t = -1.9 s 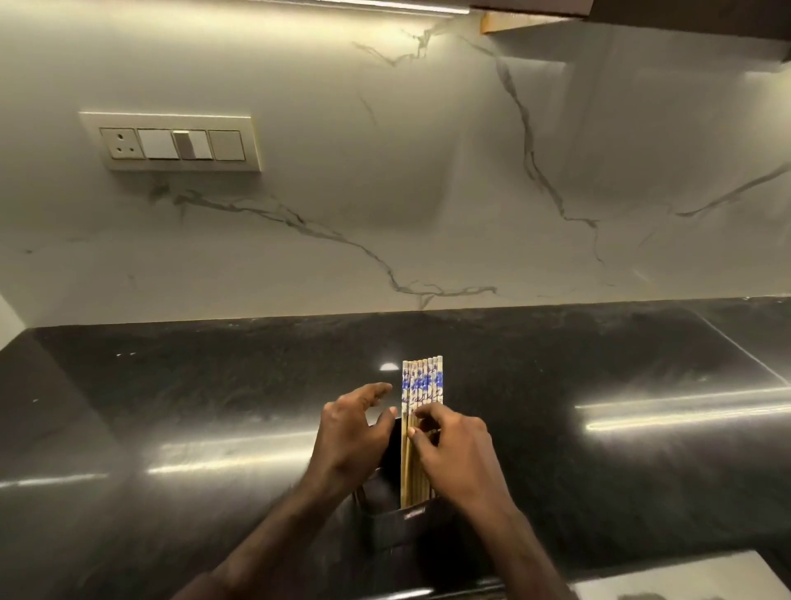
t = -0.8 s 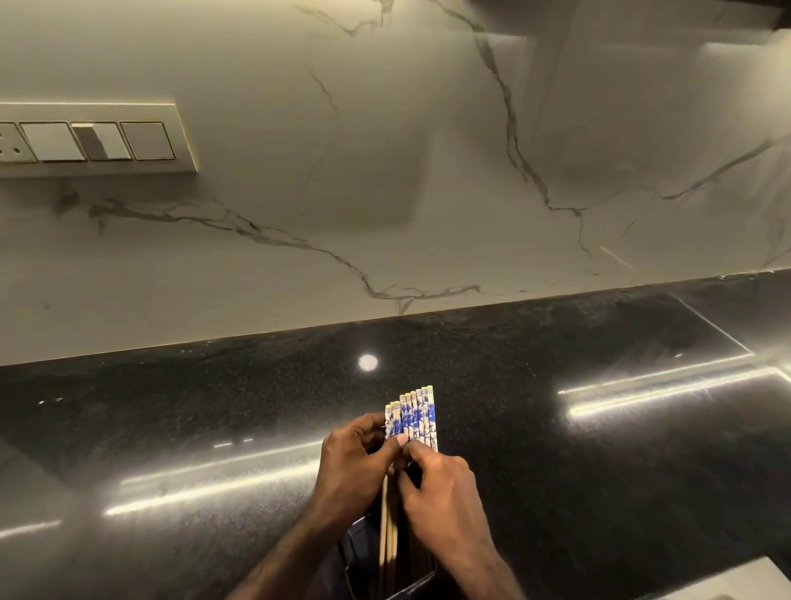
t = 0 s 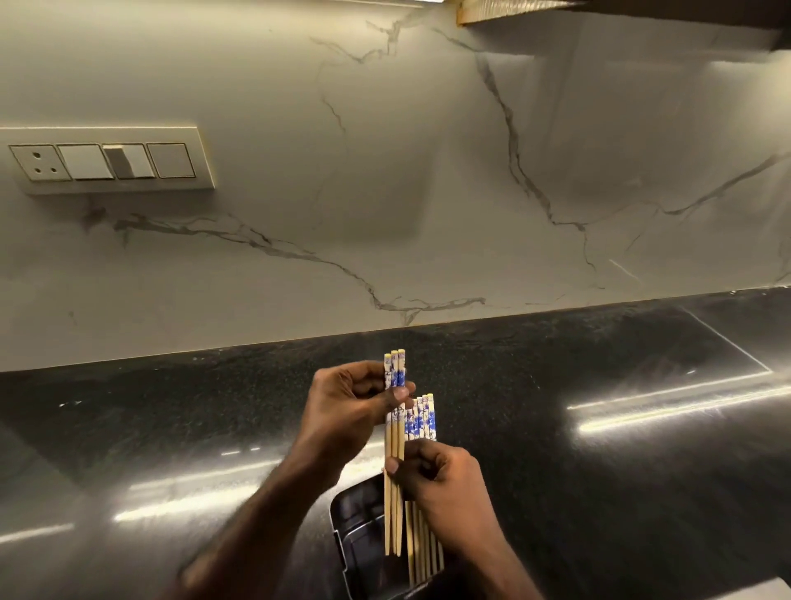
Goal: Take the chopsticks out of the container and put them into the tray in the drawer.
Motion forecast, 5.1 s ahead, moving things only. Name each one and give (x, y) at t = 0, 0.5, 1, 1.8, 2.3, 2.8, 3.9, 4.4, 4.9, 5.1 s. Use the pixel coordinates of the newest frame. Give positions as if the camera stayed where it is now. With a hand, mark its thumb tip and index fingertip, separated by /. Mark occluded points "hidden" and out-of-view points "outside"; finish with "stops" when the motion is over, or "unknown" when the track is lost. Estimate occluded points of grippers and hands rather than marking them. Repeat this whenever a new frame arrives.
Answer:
bunch of wooden chopsticks with blue-and-white tops: (394, 452) (402, 414) (393, 495) hidden hidden hidden outside outside outside outside
left hand: (405, 394)/(407, 372) (402, 334)/(406, 313) (394, 436)/(400, 383) unknown
right hand: (388, 462)/(385, 459) (404, 489)/(395, 486) outside/(392, 585) unknown

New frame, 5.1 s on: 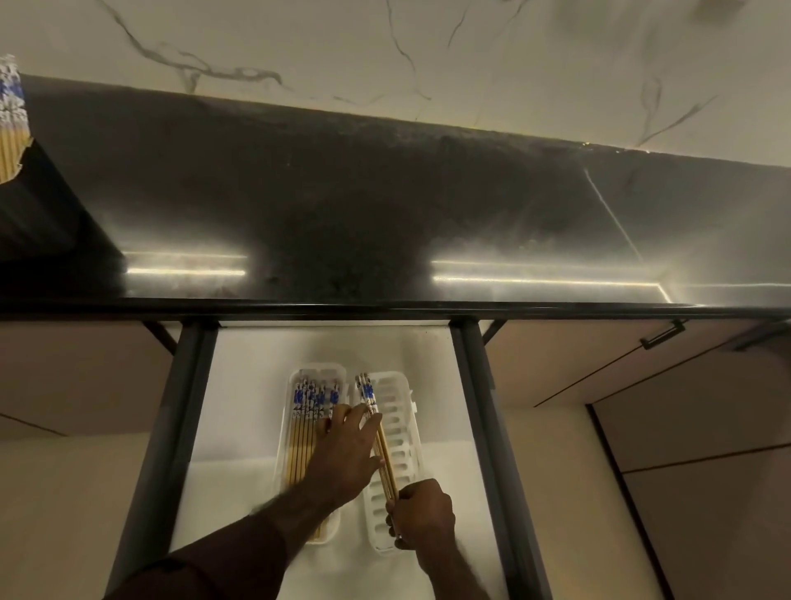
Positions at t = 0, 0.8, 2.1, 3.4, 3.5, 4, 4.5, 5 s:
bunch of wooden chopsticks with blue-and-white tops: (381, 452) (376, 463) (371, 484) hidden hidden hidden hidden hidden
left hand: (387, 452)/(382, 405) (374, 471)/(374, 448) (375, 466)/(382, 451) outside outside outside outside outside
right hand: (391, 507)/(388, 512) (388, 512)/(398, 503) (389, 477)/(400, 464) outside outside outside outside outside

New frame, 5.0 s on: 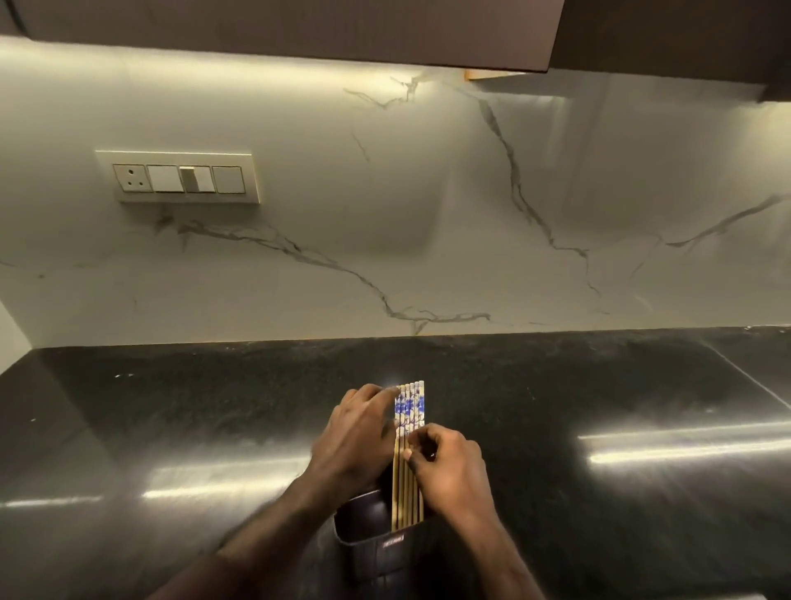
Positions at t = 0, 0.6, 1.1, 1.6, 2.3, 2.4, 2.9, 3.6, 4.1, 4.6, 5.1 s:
bunch of wooden chopsticks with blue-and-white tops: (402, 458) (401, 459) (400, 460) (396, 459) (386, 416) (383, 406) (383, 386) (355, 410) (351, 572) outside hidden
left hand: (397, 413)/(400, 378) (405, 399)/(408, 375) (408, 402)/(411, 378) (402, 402)/(405, 381) (382, 346)/(387, 324) (378, 334)/(383, 311) (375, 313)/(378, 286) (360, 362)/(366, 343) (349, 519)/(372, 489) outside unknown
right hand: (406, 446)/(403, 434) (398, 435)/(398, 427) (400, 434)/(399, 425) (399, 434)/(398, 425) (385, 428)/(377, 427) (385, 428)/(375, 431) (386, 428)/(378, 436) (356, 465)/(345, 477) outside outside unknown

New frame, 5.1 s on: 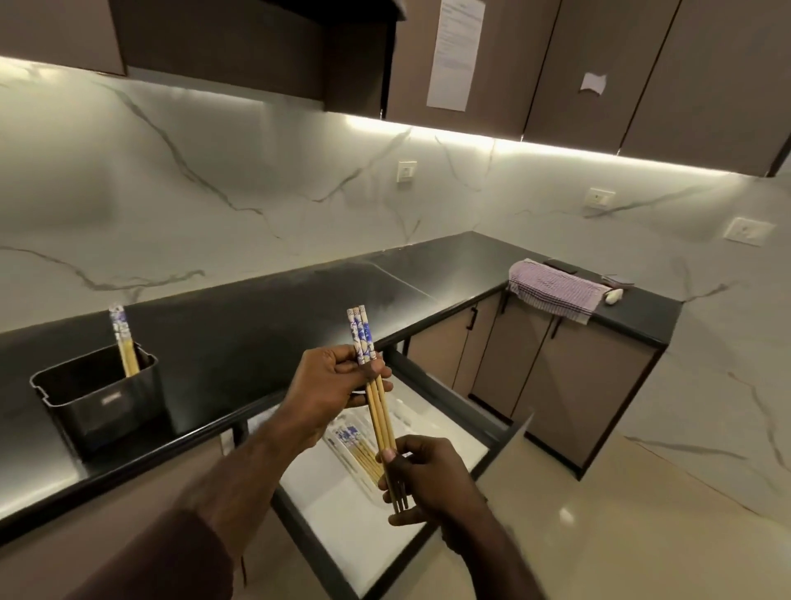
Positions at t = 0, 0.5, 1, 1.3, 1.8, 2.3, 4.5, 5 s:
bunch of wooden chopsticks with blue-and-white tops: (378, 406) (472, 444) (457, 386) (443, 375) (444, 377) (426, 397) (404, 432) (405, 432)
left hand: (379, 364)/(384, 358) (465, 401)/(467, 400) (449, 355)/(450, 354) (434, 347)/(434, 347) (432, 356)/(434, 358) (421, 381)/(419, 379) (417, 430)/(413, 426) (418, 430)/(414, 426)
right hand: (384, 450)/(378, 458) (486, 478)/(480, 490) (475, 416)/(472, 426) (461, 402)/(456, 408) (465, 394)/(463, 399) (450, 414)/(446, 417) (427, 434)/(425, 441) (427, 436)/(424, 441)

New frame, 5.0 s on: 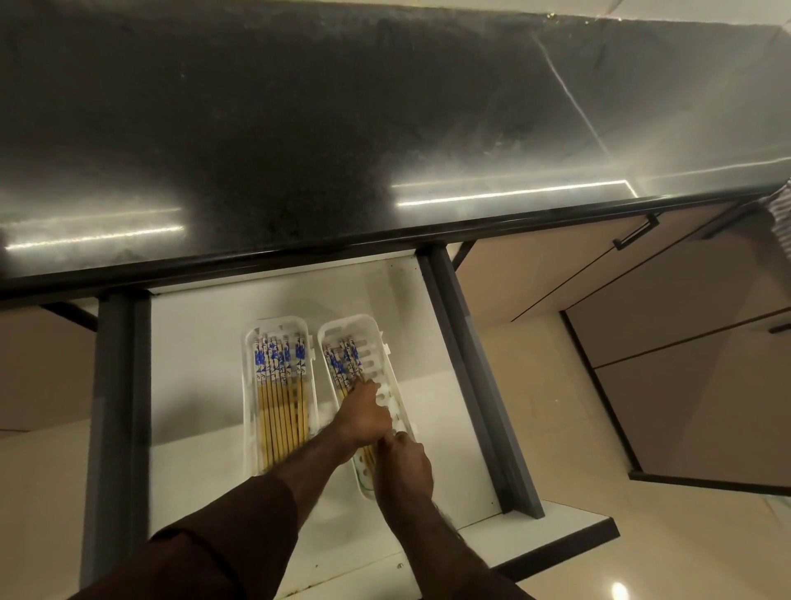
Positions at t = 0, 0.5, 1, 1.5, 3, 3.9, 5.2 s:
left hand: (382, 420)/(386, 403) (379, 406)/(384, 381) (367, 435)/(373, 402) outside/(269, 545) outside outside outside
right hand: (385, 443)/(384, 439) (367, 450)/(386, 411) (380, 487)/(398, 446) outside/(325, 577) outside outside outside

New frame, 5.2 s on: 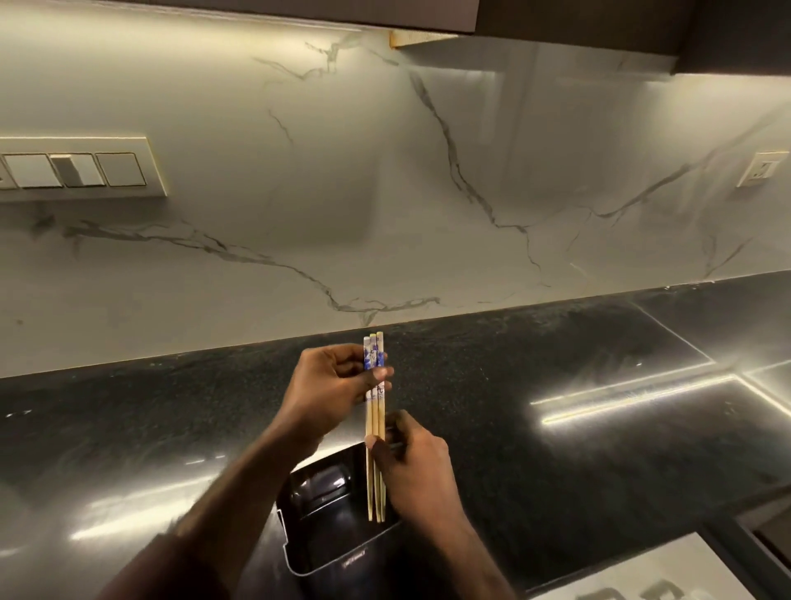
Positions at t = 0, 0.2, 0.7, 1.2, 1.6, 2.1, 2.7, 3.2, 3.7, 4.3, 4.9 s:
bunch of wooden chopsticks with blue-and-white tops: (376, 427) (383, 405) (361, 398) (356, 553) outside hidden hidden outside outside outside outside
left hand: (386, 375)/(386, 357) (392, 347)/(393, 329) (357, 325)/(360, 298) (337, 462)/(355, 415) outside unknown
right hand: (368, 434)/(371, 422) (376, 438)/(372, 442) (368, 485)/(357, 485) outside outside unknown

